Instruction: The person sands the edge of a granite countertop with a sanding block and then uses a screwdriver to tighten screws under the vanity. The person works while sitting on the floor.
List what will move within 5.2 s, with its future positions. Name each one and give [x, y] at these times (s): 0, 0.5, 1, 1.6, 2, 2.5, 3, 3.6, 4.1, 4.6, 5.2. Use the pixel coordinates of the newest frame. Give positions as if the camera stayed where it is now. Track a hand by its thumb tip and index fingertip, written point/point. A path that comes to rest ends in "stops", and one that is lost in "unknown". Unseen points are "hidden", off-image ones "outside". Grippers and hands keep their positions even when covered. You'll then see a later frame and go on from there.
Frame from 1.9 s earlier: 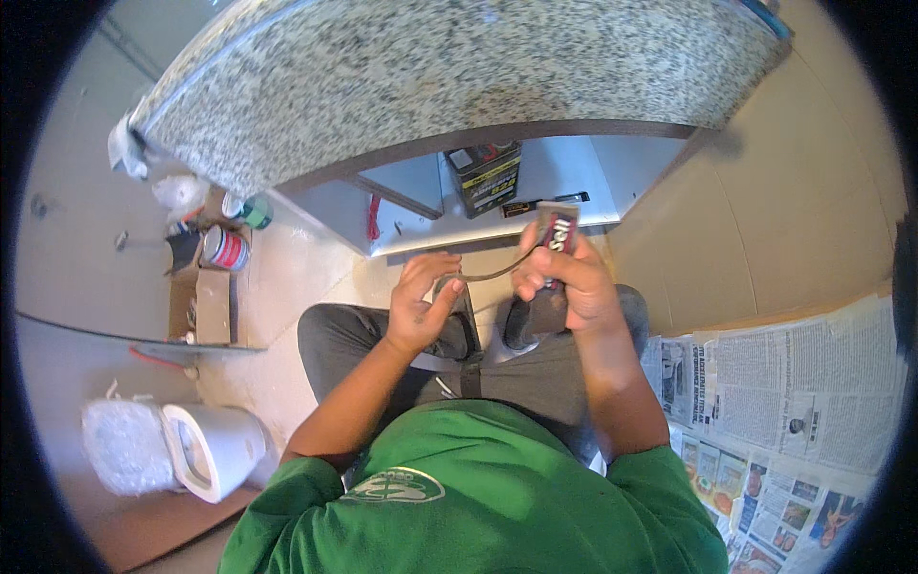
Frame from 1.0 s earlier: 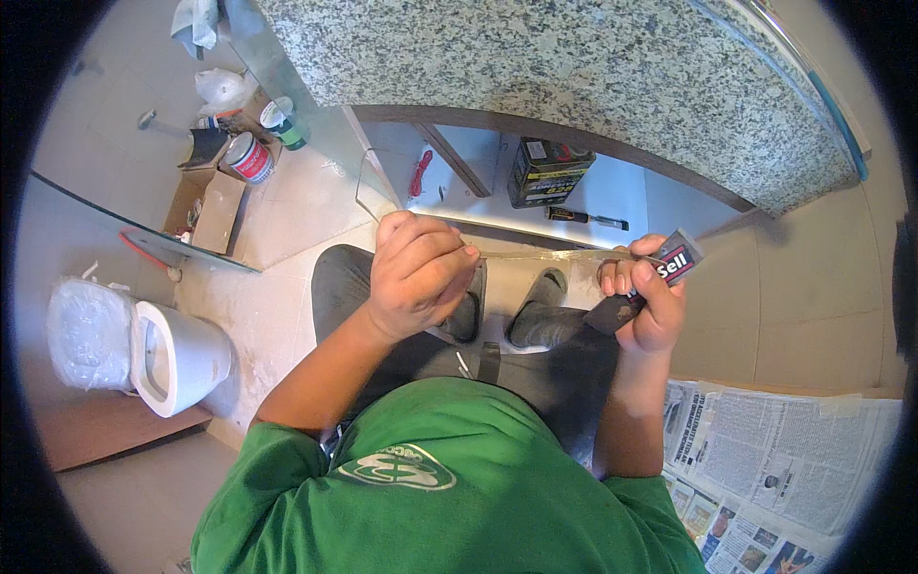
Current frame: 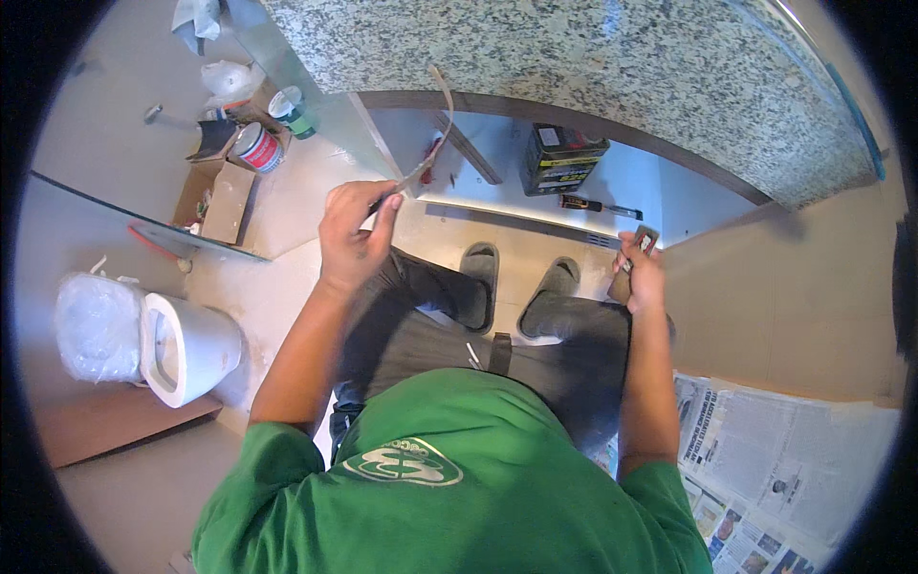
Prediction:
dark sanding block with Maxsell label: [633, 264] [607, 268] [609, 260] [608, 258] [607, 260] [597, 253] [687, 227] [724, 214] stops
thin brown edge banding strip: [406, 184] [265, 208] [293, 238] [307, 252] [334, 239] [438, 242] stops
left hand: [395, 198]/[388, 188] [234, 175]/[229, 170] [285, 214]/[283, 214] [297, 238]/[297, 240] [315, 222]/[318, 222] [339, 243]/[352, 251] [320, 236]/[335, 243] [346, 240]/[335, 229] stops
right hand: [624, 241]/[619, 235] [594, 249]/[595, 259] [595, 254]/[595, 260] [595, 258]/[595, 263] [594, 257]/[593, 261] [587, 256]/[589, 261] [699, 212]/[696, 208] [740, 205]/[740, 199] stops

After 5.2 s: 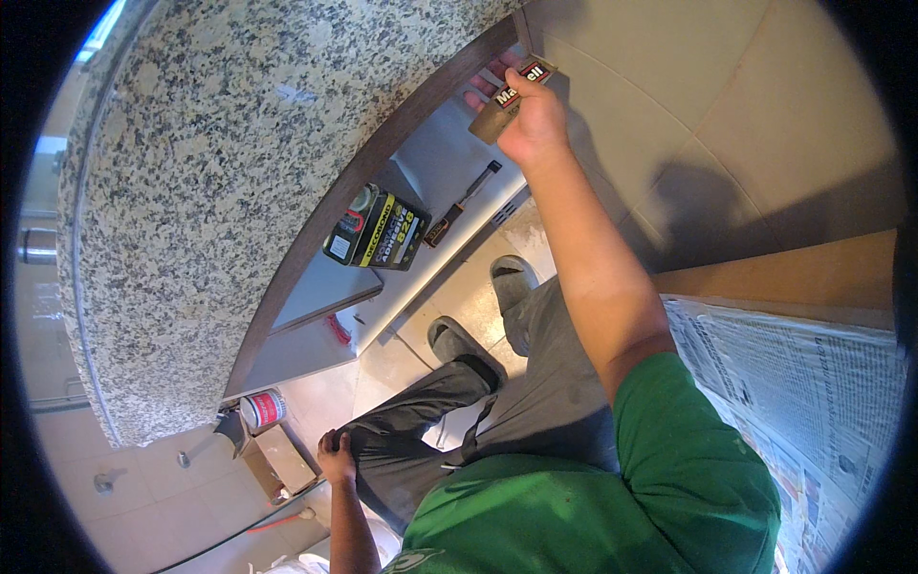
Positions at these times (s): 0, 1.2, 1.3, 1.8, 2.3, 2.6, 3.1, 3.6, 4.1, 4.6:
dark sanding block with Maxsell label: [511, 99] [487, 121] [479, 122] [495, 114] [495, 144] [483, 162] [402, 267] [343, 271] [345, 250] [347, 246]
left hand: [343, 436]/[334, 432] [345, 439]/[334, 435] [346, 442]/[335, 437] [351, 434]/[339, 431] [352, 435]/[338, 432] [351, 435]/[339, 432] [384, 361]/[375, 351] [374, 275]/[356, 283] [359, 234]/[345, 234] [358, 233]/[344, 232]
right hand: [508, 69]/[500, 56] [475, 96]/[469, 90] [470, 97]/[464, 94] [485, 91]/[483, 91] [487, 125]/[480, 124] [471, 142]/[468, 147] [392, 226]/[391, 230] [383, 249]/[413, 258] [396, 260]/[418, 260] [395, 264]/[413, 263]

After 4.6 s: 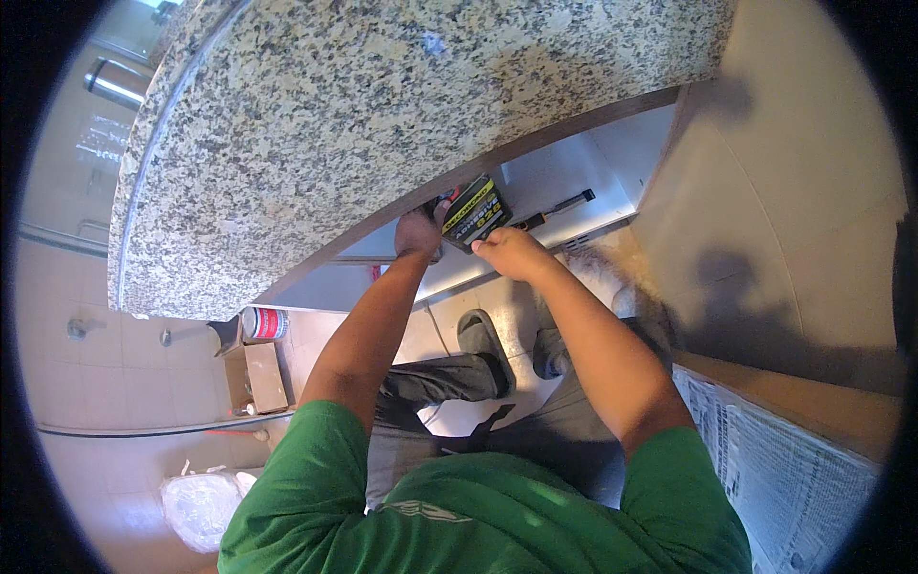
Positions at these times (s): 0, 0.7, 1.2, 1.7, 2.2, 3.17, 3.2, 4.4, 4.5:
left hand: [446, 201]/[430, 195] [425, 230]/[396, 219] [413, 298]/[392, 282] [369, 240]/[376, 224] [395, 229]/[405, 218] [281, 303]/[284, 293] [281, 303]/[285, 293] [419, 212]/[428, 194] [431, 206]/[441, 188]
right hand: [472, 246]/[487, 251] [583, 149]/[581, 130] [621, 140]/[611, 118] [547, 172]/[526, 163] [523, 190]/[515, 191] [531, 202]/[527, 205] [530, 202]/[526, 206] [519, 204]/[518, 211] [519, 205]/[518, 212]

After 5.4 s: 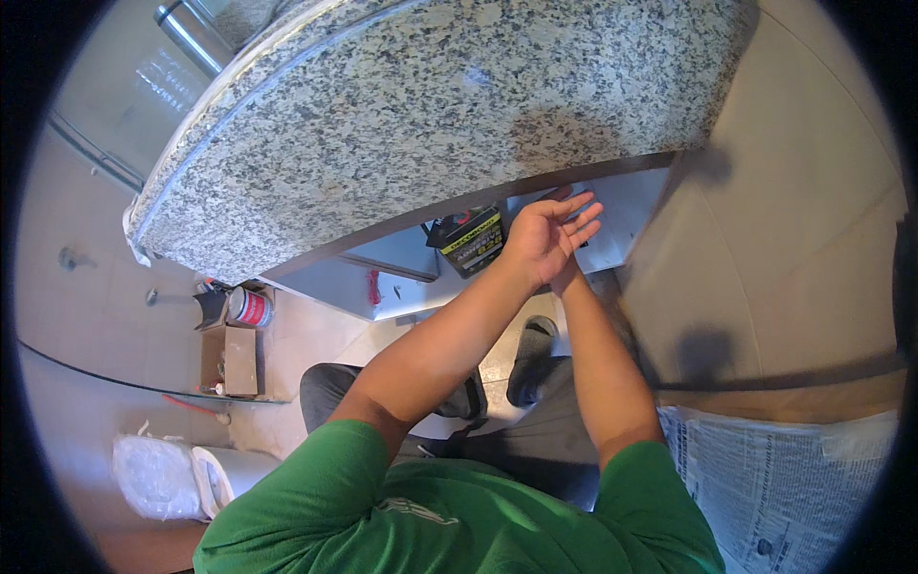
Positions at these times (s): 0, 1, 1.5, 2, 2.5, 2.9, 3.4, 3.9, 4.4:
dark sanding block with Maxsell label: [438, 232] [438, 232] [438, 232] [438, 232] [438, 232] [438, 232] [438, 232] [438, 232] [502, 280]
left hand: [567, 203]/[577, 193] [448, 381]/[454, 379] [457, 379]/[458, 379] [459, 381]/[448, 398] [461, 372]/[456, 389] [461, 328]/[464, 329] [439, 231]/[446, 247] [427, 235]/[432, 245] [481, 305]/[472, 306]
right hand: [529, 235]/[526, 227] [657, 194]/[645, 171] [581, 215]/[579, 229] [518, 292]/[521, 299] [518, 337]/[532, 346] [518, 342]/[528, 339] [501, 348]/[514, 346] [489, 345]/[504, 342] [530, 256]/[522, 262]

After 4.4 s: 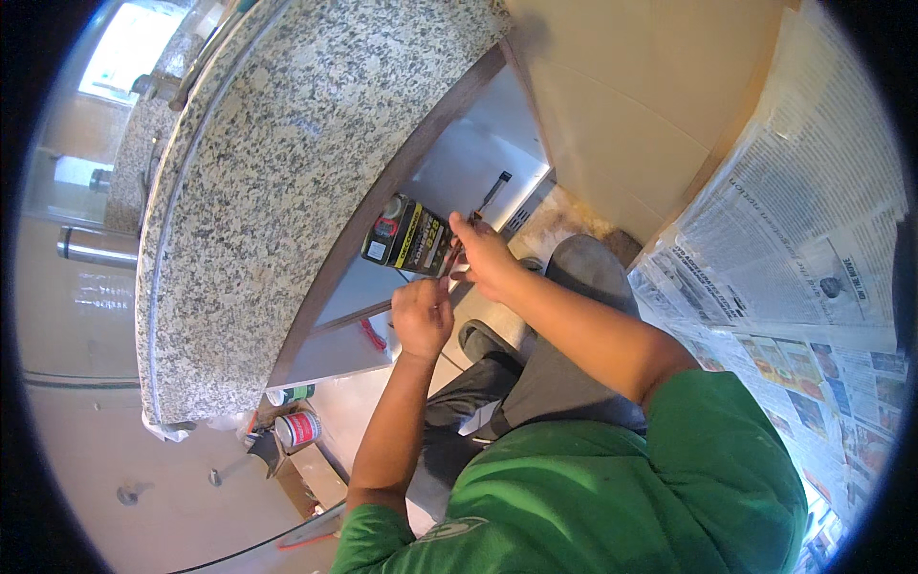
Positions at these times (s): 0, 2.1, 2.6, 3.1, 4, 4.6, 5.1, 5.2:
dark sanding block with Maxsell label: [453, 255] [468, 140] [464, 131] [462, 139] [472, 145] [460, 150] [457, 143] [453, 149]
right hand: [451, 219]/[452, 229] [495, 101]/[466, 111] [492, 92]/[465, 101] [490, 98]/[467, 108] [493, 109]/[471, 120] [481, 107]/[462, 128] [481, 103]/[458, 121] [480, 104]/[458, 121]

